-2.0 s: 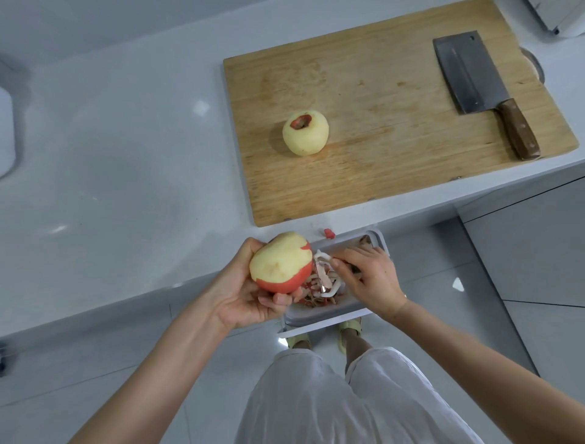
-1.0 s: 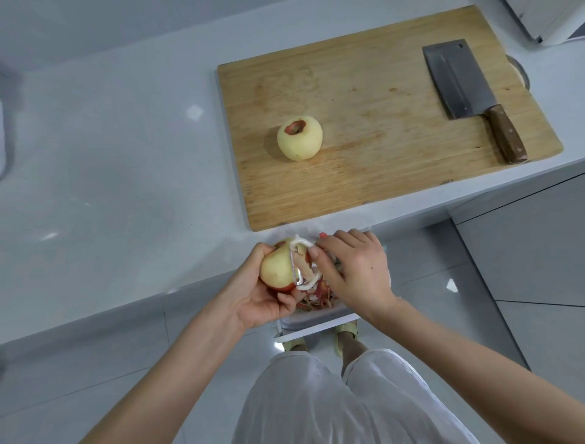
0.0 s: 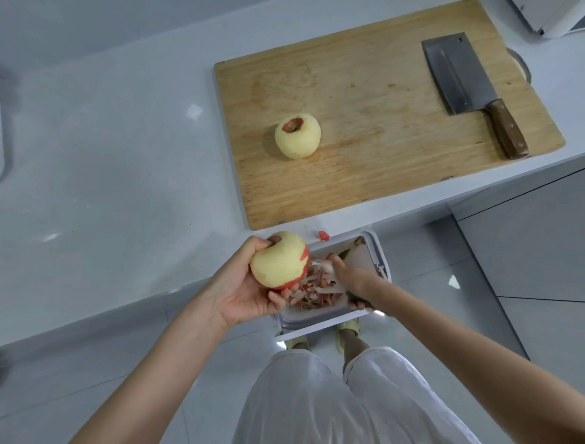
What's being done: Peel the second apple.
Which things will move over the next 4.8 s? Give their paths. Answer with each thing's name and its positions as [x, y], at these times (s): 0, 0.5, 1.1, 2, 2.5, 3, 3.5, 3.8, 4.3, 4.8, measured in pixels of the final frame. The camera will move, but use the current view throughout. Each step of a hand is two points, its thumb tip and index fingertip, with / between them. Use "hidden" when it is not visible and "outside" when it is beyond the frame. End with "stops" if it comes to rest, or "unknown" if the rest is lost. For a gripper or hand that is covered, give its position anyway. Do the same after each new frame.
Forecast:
apple with red skin patches: [280, 260] [276, 263] [275, 273] [278, 271] [287, 261] [279, 268] [282, 272] [276, 270] [279, 274] [278, 263]
white peeler with green handle: [331, 282] [328, 260] [326, 263] [317, 259] [322, 276] [309, 260] [304, 264] [316, 262] [337, 273] [313, 272]
left hand: [279, 247]/[296, 265] [276, 255]/[292, 264] [274, 260]/[289, 277] [278, 254]/[291, 274] [285, 247]/[306, 270] [274, 256]/[294, 275] [279, 261]/[299, 279] [270, 256]/[298, 279] [283, 270]/[290, 261] [278, 246]/[293, 259]
right hand: [330, 261]/[332, 286] [327, 246]/[324, 257] [325, 246]/[325, 243] [322, 239]/[318, 238] [321, 256]/[328, 278] [314, 238]/[311, 247] [309, 238]/[306, 244] [317, 243]/[311, 249] [325, 253]/[315, 268] [314, 252]/[313, 273]

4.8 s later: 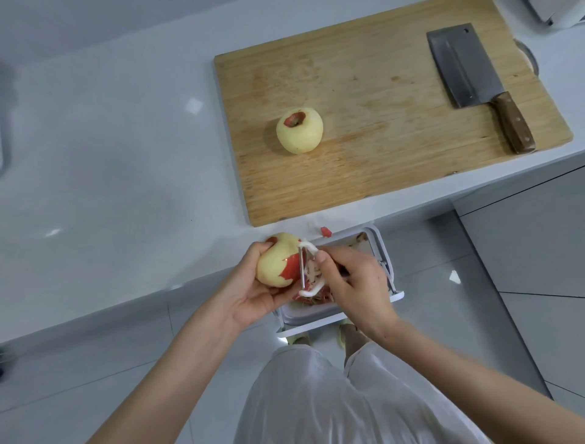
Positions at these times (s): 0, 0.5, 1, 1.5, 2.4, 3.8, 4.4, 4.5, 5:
apple with red skin patches: [280, 260] [284, 269] [280, 263] [276, 267] [280, 274] [284, 271] [284, 267] [283, 268] [288, 262]
white peeler with green handle: [315, 269] [314, 267] [327, 268] [320, 261] [324, 269] [325, 267] [315, 260] [320, 263] [336, 276]
left hand: [280, 243]/[295, 255] [286, 251]/[299, 272] [282, 248]/[295, 266] [274, 248]/[282, 265] [281, 259]/[304, 285] [285, 257]/[306, 277] [283, 254]/[305, 275] [280, 256]/[306, 278] [292, 266]/[303, 253]
right hand: [317, 249]/[315, 270] [311, 241]/[312, 240] [327, 249]/[322, 265] [322, 242]/[317, 253] [324, 252]/[321, 255] [329, 247]/[323, 253] [324, 240]/[319, 237] [328, 242]/[321, 239] [330, 256]/[326, 282]

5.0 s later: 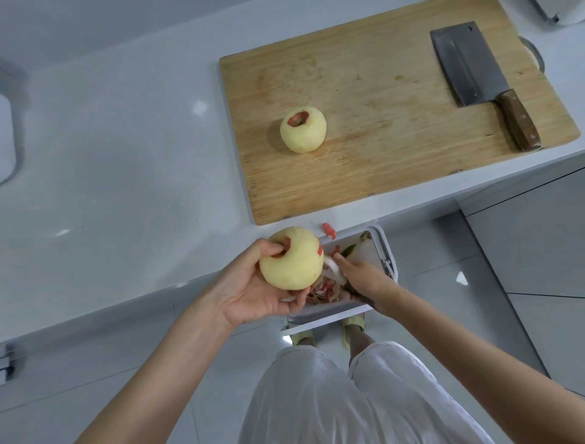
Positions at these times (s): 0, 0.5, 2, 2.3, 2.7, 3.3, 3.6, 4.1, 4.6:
apple with red skin patches: [292, 258] [288, 253] [280, 259] [290, 251] [306, 271] [293, 279] [292, 281] [284, 270] [285, 272]
white peeler with green handle: [339, 274] [322, 262] [323, 262] [330, 263] [341, 276] [323, 273] [320, 271] [333, 262] [332, 271]
left hand: [295, 261]/[306, 250] [287, 244]/[298, 250] [276, 248]/[306, 268] [288, 244]/[316, 258] [299, 276]/[300, 251] [296, 275]/[307, 260] [292, 278]/[307, 262] [284, 277]/[298, 249] [290, 284]/[302, 253]
right hand: [334, 254]/[330, 280] [326, 250]/[324, 275] [329, 244]/[317, 238] [333, 249]/[323, 262] [336, 261]/[327, 274] [322, 246]/[318, 256] [313, 240]/[313, 246] [328, 240]/[317, 248] [328, 244]/[329, 258]

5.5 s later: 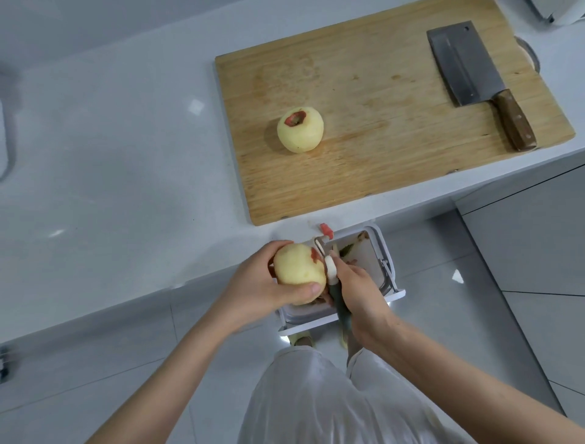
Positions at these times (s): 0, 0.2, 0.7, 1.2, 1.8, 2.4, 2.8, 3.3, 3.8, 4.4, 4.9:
apple with red skin patches: [300, 272] [296, 273] [299, 286] [293, 279] [291, 277] [299, 267] [299, 274] [291, 265] [287, 253] [299, 252] [302, 266]
white peeler with green handle: [332, 276] [326, 261] [330, 271] [335, 272] [335, 275] [336, 271] [314, 270] [333, 253] [333, 263] [336, 260] [335, 254]
left hand: [320, 290]/[305, 244] [316, 297]/[304, 250] [313, 316]/[306, 260] [307, 310]/[299, 253] [302, 310]/[295, 249] [326, 289]/[304, 236] [316, 307]/[306, 256] [313, 299]/[300, 237] [311, 289]/[284, 222] [297, 235]/[290, 225] [309, 285]/[318, 257]
right hand: [327, 254]/[309, 271] [327, 244]/[322, 270] [319, 240]/[319, 249] [329, 250]/[330, 270] [327, 252]/[331, 272] [327, 248]/[315, 271] [308, 240]/[314, 244] [330, 230]/[325, 246] [328, 246]/[328, 266] [330, 239]/[314, 255] [329, 229]/[317, 265]

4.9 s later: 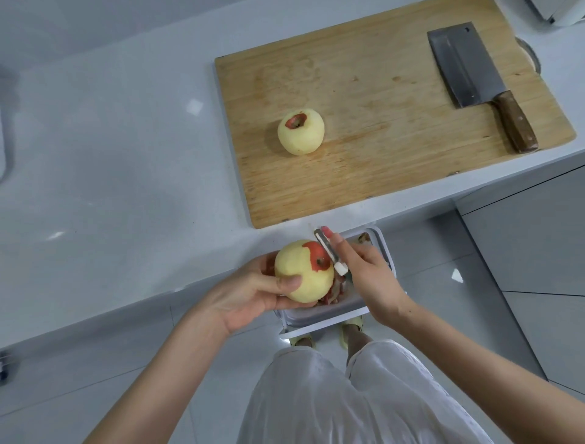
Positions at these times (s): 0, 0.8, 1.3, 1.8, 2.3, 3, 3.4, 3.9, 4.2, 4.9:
apple with red skin patches: [304, 271] [300, 279] [294, 267] [288, 264] [291, 262] [287, 261] [296, 287] [290, 289] [297, 272] [317, 258]
white peeler with green handle: [336, 258] [335, 260] [325, 254] [337, 256] [322, 254] [337, 255] [322, 269] [341, 263] [344, 275] [337, 317]
left hand: [311, 291]/[320, 261] [313, 303]/[308, 256] [318, 300]/[292, 242] [313, 291]/[284, 238] [316, 279]/[281, 239] [289, 261]/[282, 241] [290, 253]/[318, 266] [288, 259]/[313, 269] [325, 296]/[303, 250] [343, 287]/[310, 232]
right hand: [331, 233]/[319, 268] [323, 228]/[330, 239] [325, 227]/[330, 247] [339, 233]/[344, 256] [328, 229]/[336, 258] [342, 232]/[346, 257] [316, 236]/[322, 248] [333, 232]/[347, 251] [338, 228]/[333, 279] [334, 247]/[301, 264]

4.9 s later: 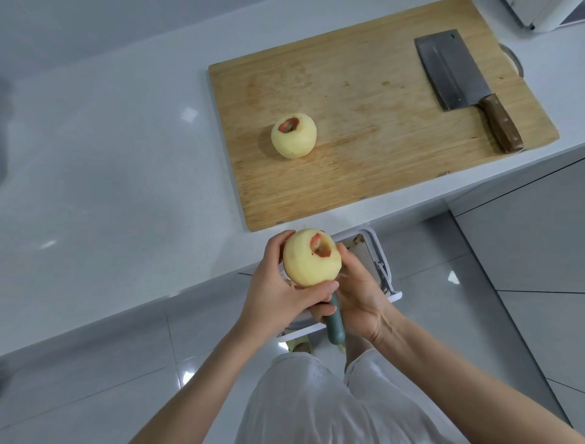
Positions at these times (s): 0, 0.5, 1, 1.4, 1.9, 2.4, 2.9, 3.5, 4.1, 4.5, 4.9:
apple with red skin patches: [312, 258] [300, 273] [307, 264] [301, 267] [292, 266] [271, 246] [262, 243] [259, 221] [289, 192] [363, 125] [385, 82]
white peeler with green handle: [333, 316] [331, 288] [348, 261] [323, 249] [318, 244] [305, 251] [327, 251] [337, 257] [335, 244] [411, 138] [486, 42]
left hand: [338, 286]/[304, 233] [303, 248]/[303, 245] [309, 248]/[320, 250] [301, 263]/[311, 244] [298, 268]/[289, 250] [288, 247]/[268, 232] [266, 240]/[262, 231] [267, 206]/[263, 204] [300, 179]/[294, 175] [366, 104]/[360, 115] [388, 61]/[376, 76]
right hand: [328, 247]/[296, 264] [310, 252]/[298, 277] [316, 242]/[328, 271] [323, 227]/[317, 227] [319, 218]/[313, 225] [314, 226]/[304, 231] [334, 220]/[350, 248] [318, 243]/[324, 215] [336, 221]/[343, 242] [418, 121]/[426, 144] [501, 22]/[496, 53]

